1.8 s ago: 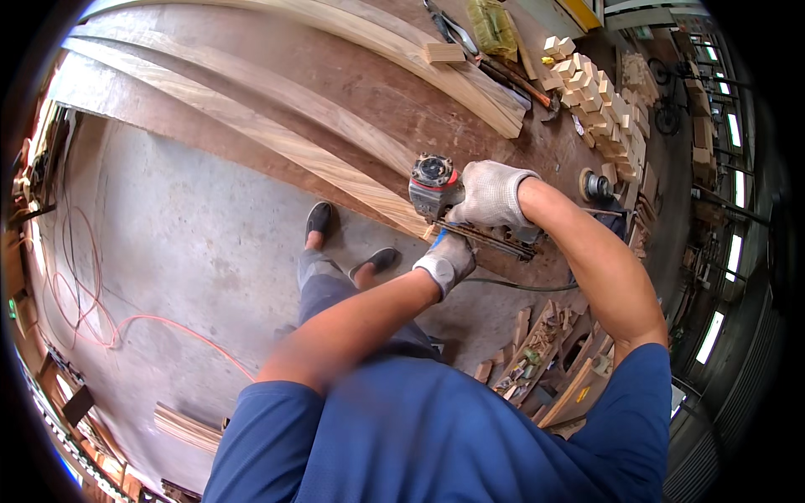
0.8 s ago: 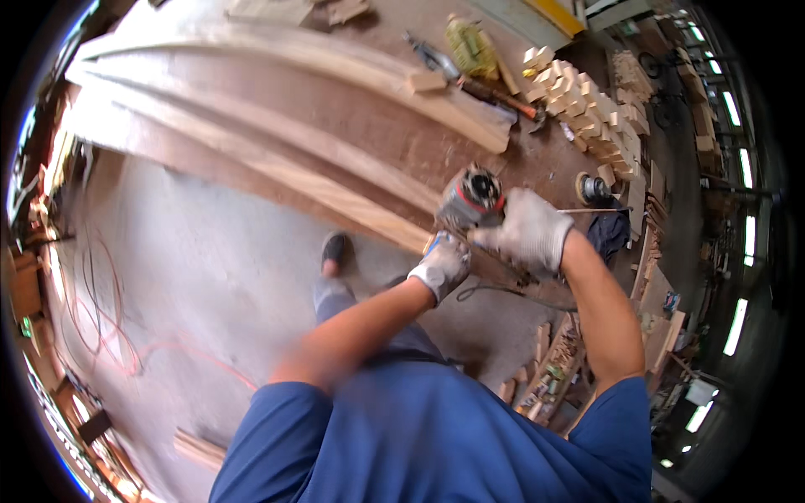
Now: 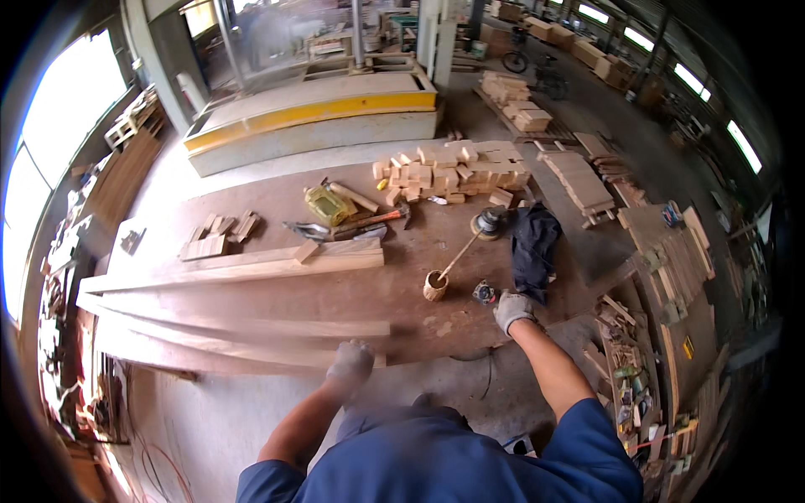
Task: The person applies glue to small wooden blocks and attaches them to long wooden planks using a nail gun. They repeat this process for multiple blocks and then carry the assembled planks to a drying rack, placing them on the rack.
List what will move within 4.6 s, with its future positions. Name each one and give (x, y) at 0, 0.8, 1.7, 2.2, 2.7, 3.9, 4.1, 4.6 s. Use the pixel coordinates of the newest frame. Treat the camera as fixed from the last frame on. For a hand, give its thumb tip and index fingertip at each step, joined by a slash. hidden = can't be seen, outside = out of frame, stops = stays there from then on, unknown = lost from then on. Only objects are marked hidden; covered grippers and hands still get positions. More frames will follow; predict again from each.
wooden glue stick: (460, 254) (460, 254) (460, 254) (460, 254) (460, 254) (463, 255) (474, 250) (480, 261)
small wooden block: (306, 251) (306, 251) (306, 251) (306, 251) (306, 251) (397, 287) (402, 287) (410, 290)
long curved wooden plank: (208, 343) (209, 347) (205, 360) stops
left hand: (367, 357)/(367, 354) (380, 362)/(381, 358) (344, 372)/(341, 359) (359, 337)/(362, 329) (343, 342)/(343, 326) (386, 287)/(398, 294) (388, 288)/(404, 295) (395, 289)/(412, 297)
right hand: (498, 309)/(507, 300) (441, 353)/(450, 329) (421, 354)/(429, 333) (420, 356)/(428, 332) (421, 355)/(430, 332) (455, 272)/(456, 279) (473, 265)/(469, 273) (481, 273)/(477, 279)

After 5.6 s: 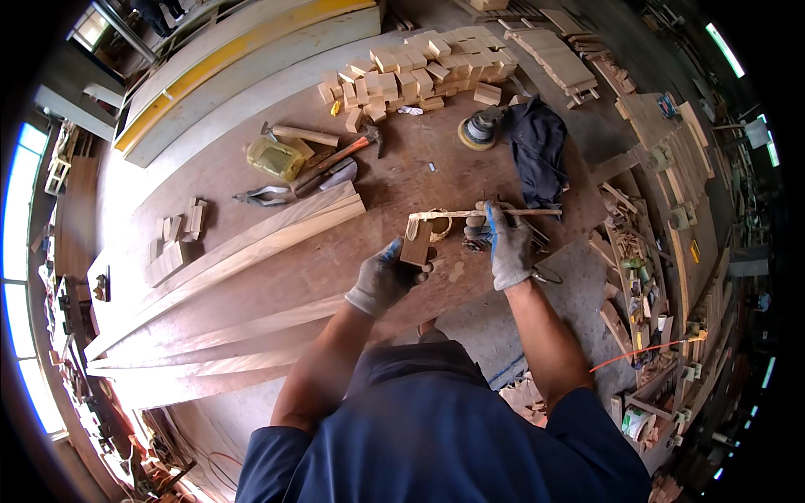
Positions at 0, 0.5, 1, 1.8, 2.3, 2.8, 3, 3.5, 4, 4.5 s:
wooden glue stick: (485, 213) (476, 243) (490, 222) (487, 234) (473, 256) (461, 265) (446, 283) (440, 294) (424, 273) (431, 269)
small wooden block: (416, 241) (408, 236) (406, 236) (402, 237) (395, 228) (391, 226) (394, 225) (390, 224) stops
left hand: (395, 237)/(422, 237) (390, 234)/(414, 237) (384, 235)/(412, 231) (394, 247)/(408, 234) (374, 230)/(400, 225) (370, 227)/(397, 223) (373, 225)/(399, 221) (369, 226)/(396, 222) (366, 225)/(392, 218) (365, 224)/(391, 218)
right hand: (492, 204)/(480, 207) (476, 234)/(466, 238) (493, 212)/(483, 211) (482, 230)/(476, 225) (468, 259)/(461, 251) (462, 273)/(448, 270) (448, 284)/(433, 283) (444, 296)/(427, 292) (435, 283)/(421, 275) (443, 273)/(430, 270)

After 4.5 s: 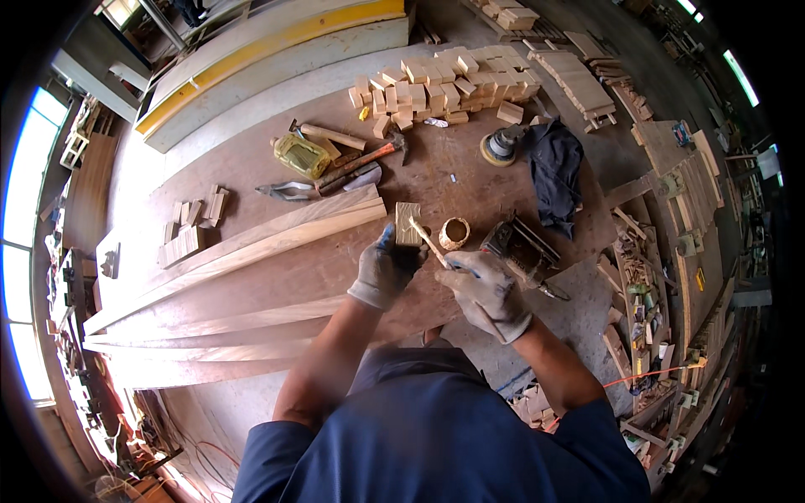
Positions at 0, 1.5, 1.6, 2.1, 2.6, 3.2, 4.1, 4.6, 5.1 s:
wooden glue stick: (450, 270) (499, 220) stops
small wooden block: (407, 224) (344, 333) (349, 334) (374, 324) (397, 344) (420, 316) (428, 310) stops
long curved wooden plank: (233, 322) (223, 340) (225, 348) (258, 346) (266, 352) (268, 347) (332, 333) stops
left hand: (387, 225)/(412, 222) (345, 345)/(348, 331) (351, 346)/(352, 332) (383, 343)/(374, 326) (402, 359)/(387, 343) (412, 331)/(408, 308) (419, 322)/(421, 297) (424, 323)/(424, 295) (428, 318)/(428, 296)
right hand: (462, 276)/(450, 271) (426, 305)/(427, 287) (433, 305)/(433, 286) (431, 302)/(429, 279) (436, 313)/(432, 290) (437, 317)/(432, 293) (457, 328)/(454, 304) (455, 328)/(453, 304) (489, 289)/(496, 264)

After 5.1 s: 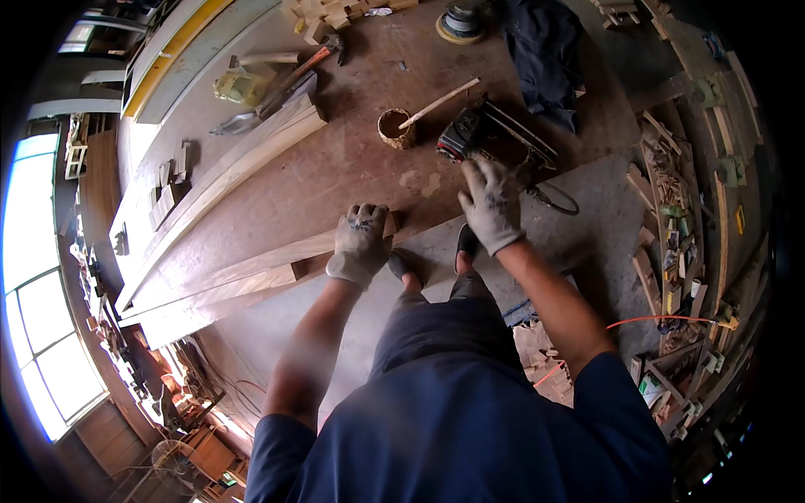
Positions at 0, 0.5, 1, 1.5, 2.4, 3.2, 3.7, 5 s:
grey and red nail gun: (484, 135) (475, 136) (451, 203) (439, 208) (437, 208) (433, 192) (351, 184) (300, 225)
long curved wooden plank: (258, 264) (258, 264) (257, 263) (256, 263) (255, 263) (235, 274) (237, 270) (253, 261)
right hand: (462, 196)/(466, 164) (487, 166)/(489, 135) (462, 225)/(462, 217) (451, 222)/(447, 211) (452, 221)/(449, 210) (451, 216)/(450, 199) (388, 207)/(385, 182) (336, 217)/(351, 197)

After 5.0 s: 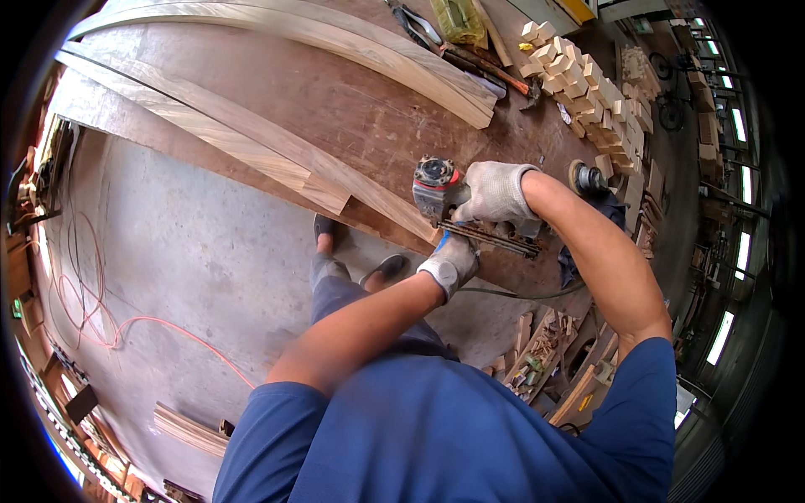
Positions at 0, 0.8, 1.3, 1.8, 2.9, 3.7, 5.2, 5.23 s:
grey and red nail gun: (443, 196) (519, 219) (531, 254) (519, 243) (521, 241) (527, 259) stops
long curved wooden plank: (201, 130) (201, 130) (201, 130) (201, 130) (201, 130) (201, 130) (110, 83) (111, 81)
long curved wooden plank: (258, 128) (253, 127) (268, 132) (294, 141) (243, 111) (199, 91) (146, 71) (148, 70)
left hand: (474, 247)/(479, 232) (449, 245)/(448, 239) (424, 240)/(433, 226) (440, 245)/(444, 234) (428, 237)/(437, 225) (293, 248)/(288, 227) (151, 128)/(155, 100) (152, 129)/(155, 101)
right hand: (462, 219)/(482, 217) (513, 255)/(513, 240) (521, 269)/(535, 259) (496, 261)/(519, 241) (497, 257)/(519, 238) (439, 237)/(449, 214) (232, 156)/(243, 134) (232, 157)/(243, 134)

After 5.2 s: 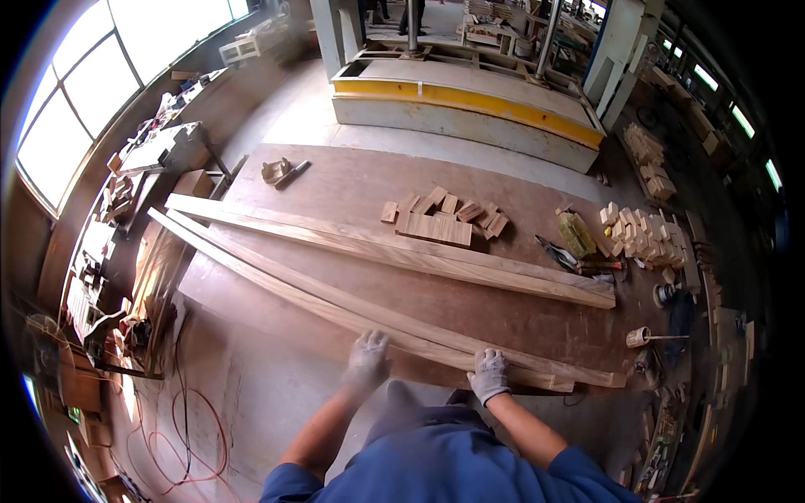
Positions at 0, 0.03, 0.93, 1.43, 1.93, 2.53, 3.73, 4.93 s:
small wooden block: (615, 380) (615, 380) (622, 378) (618, 379) (614, 380) (614, 380) (624, 473) hidden
long curved wooden plank: (333, 314) (335, 313) (449, 360) (457, 363) (461, 361) (397, 338) (320, 355) (308, 402)
long curved wooden plank: (358, 306) (360, 305) (467, 346) (474, 348) (472, 347) (415, 328) (334, 343) (355, 354)
left hand: (389, 360)/(387, 337) (390, 361)/(387, 337) (420, 369)/(422, 354) (430, 374)/(436, 359) (437, 378)/(444, 363) (437, 393)/(438, 380) (292, 347)/(333, 331) outside/(415, 454)
right hand: (468, 376)/(478, 360) (468, 377)/(478, 360) (516, 378)/(517, 374) (528, 384)/(529, 379) (540, 382)/(541, 378) (487, 389)/(505, 344) (518, 470)/(533, 432) (404, 470)/(417, 444)

